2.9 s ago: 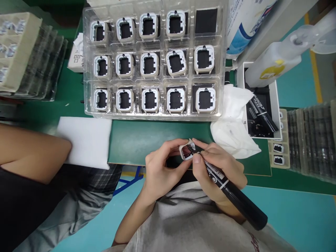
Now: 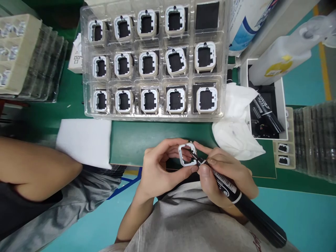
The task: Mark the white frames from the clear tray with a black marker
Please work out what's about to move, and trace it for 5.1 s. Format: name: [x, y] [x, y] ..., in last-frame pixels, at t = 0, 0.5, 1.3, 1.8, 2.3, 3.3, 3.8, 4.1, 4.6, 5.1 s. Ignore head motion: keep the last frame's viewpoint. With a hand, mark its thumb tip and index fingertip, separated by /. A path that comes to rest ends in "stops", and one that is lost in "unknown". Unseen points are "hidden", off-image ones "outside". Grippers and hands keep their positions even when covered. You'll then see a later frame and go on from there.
black marker: [242, 202] [237, 201] [254, 207] [233, 184] [228, 176] [235, 187] [234, 190] [234, 191] [230, 185] [231, 187]
white square frame: [187, 154] [187, 151] [209, 6] outside outside hidden hidden hidden hidden hidden
clear tray of frames with black pads: [153, 60] [153, 60] [153, 60] [153, 60] [156, 69] outside hidden outside outside outside
left hand: [200, 168]/[190, 144] [190, 158]/[188, 143] [212, 25]/outside [162, 115]/[159, 110] [143, 116]/[145, 115] [12, 103]/[29, 101] unknown
right hand: [200, 164]/[202, 172] [196, 161]/[198, 167] [218, 167]/[229, 174] [212, 164]/[221, 169] [211, 162]/[212, 164] [214, 166]/[219, 173] [215, 168]/[218, 176] [215, 167]/[218, 174] [213, 165]/[214, 170] [211, 164]/[214, 169]

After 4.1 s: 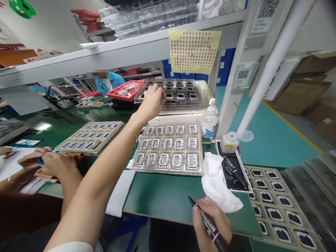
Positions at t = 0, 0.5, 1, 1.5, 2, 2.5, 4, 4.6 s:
black marker: [209, 226] [207, 222] [209, 226] [205, 223] [205, 221] [213, 233] [203, 219] [195, 225]
white square frame: [139, 160] [139, 160] [139, 160] [139, 160] [137, 159] [170, 188] [180, 199] [180, 199]
left hand: [162, 100]/[164, 98] [167, 105]/[169, 102] [165, 108]/[168, 102] [138, 158]/[140, 155] [135, 157]/[132, 158] [175, 193]/[170, 178] [181, 202]/[179, 193] [180, 203]/[179, 193]
right hand: [197, 206]/[197, 210] [196, 204]/[196, 209] [196, 205]/[197, 209] [195, 205]/[195, 211] [194, 205]/[195, 209] [192, 208]/[194, 205] [183, 198]/[182, 199] [179, 198]/[177, 200]

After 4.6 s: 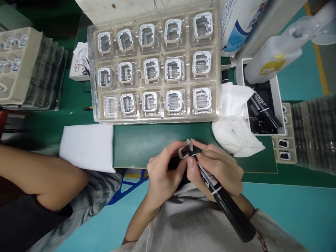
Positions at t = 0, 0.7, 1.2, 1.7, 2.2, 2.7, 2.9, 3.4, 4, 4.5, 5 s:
black marker: [223, 198] [233, 183] [227, 188] [230, 190] [230, 188] [230, 188] [231, 188] [239, 193] [236, 193] [232, 190] [237, 197]
left hand: [186, 155]/[185, 146] [186, 155]/[184, 146] [184, 156]/[183, 147] [193, 159]/[183, 142] [186, 156]/[184, 145] [186, 157]/[184, 147] [186, 157]/[185, 148] [196, 163]/[182, 144] [197, 164]/[183, 142] [191, 160]/[185, 142] [189, 159]/[184, 142]
right hand: [189, 157]/[188, 165] [191, 154]/[192, 159] [190, 157]/[191, 163] [191, 157]/[193, 165] [191, 157]/[192, 162] [191, 156]/[192, 163] [191, 155]/[193, 161] [197, 161]/[198, 168] [195, 163]/[196, 170] [192, 160]/[193, 166] [195, 165]/[196, 169]

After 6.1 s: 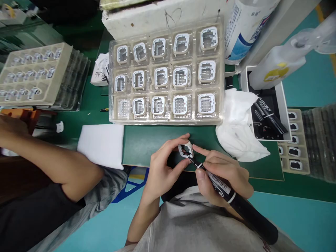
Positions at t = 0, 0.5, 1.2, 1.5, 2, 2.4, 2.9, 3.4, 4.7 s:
black marker: [235, 201] [237, 191] [238, 195] [237, 195] [235, 193] [235, 195] [230, 187] stops
white square frame: [185, 149] [131, 122] [125, 115] [123, 113] [120, 109] stops
white square frame: [139, 106] [139, 106] [139, 106] [138, 108] [166, 143] [183, 151] [188, 150] [188, 152] [188, 153]
left hand: [190, 158]/[188, 143] [143, 132]/[114, 103] [142, 116]/[144, 114] [141, 116]/[143, 118] [171, 150]/[169, 149] [186, 159]/[184, 141] [187, 158]/[188, 141] [188, 158]/[190, 145] [189, 159]/[190, 147]
right hand: [197, 167]/[196, 170] [205, 164]/[209, 174] [203, 166]/[207, 172] [202, 164]/[207, 173] [198, 164]/[201, 174] [198, 162]/[200, 166] [195, 157]/[194, 160] stops

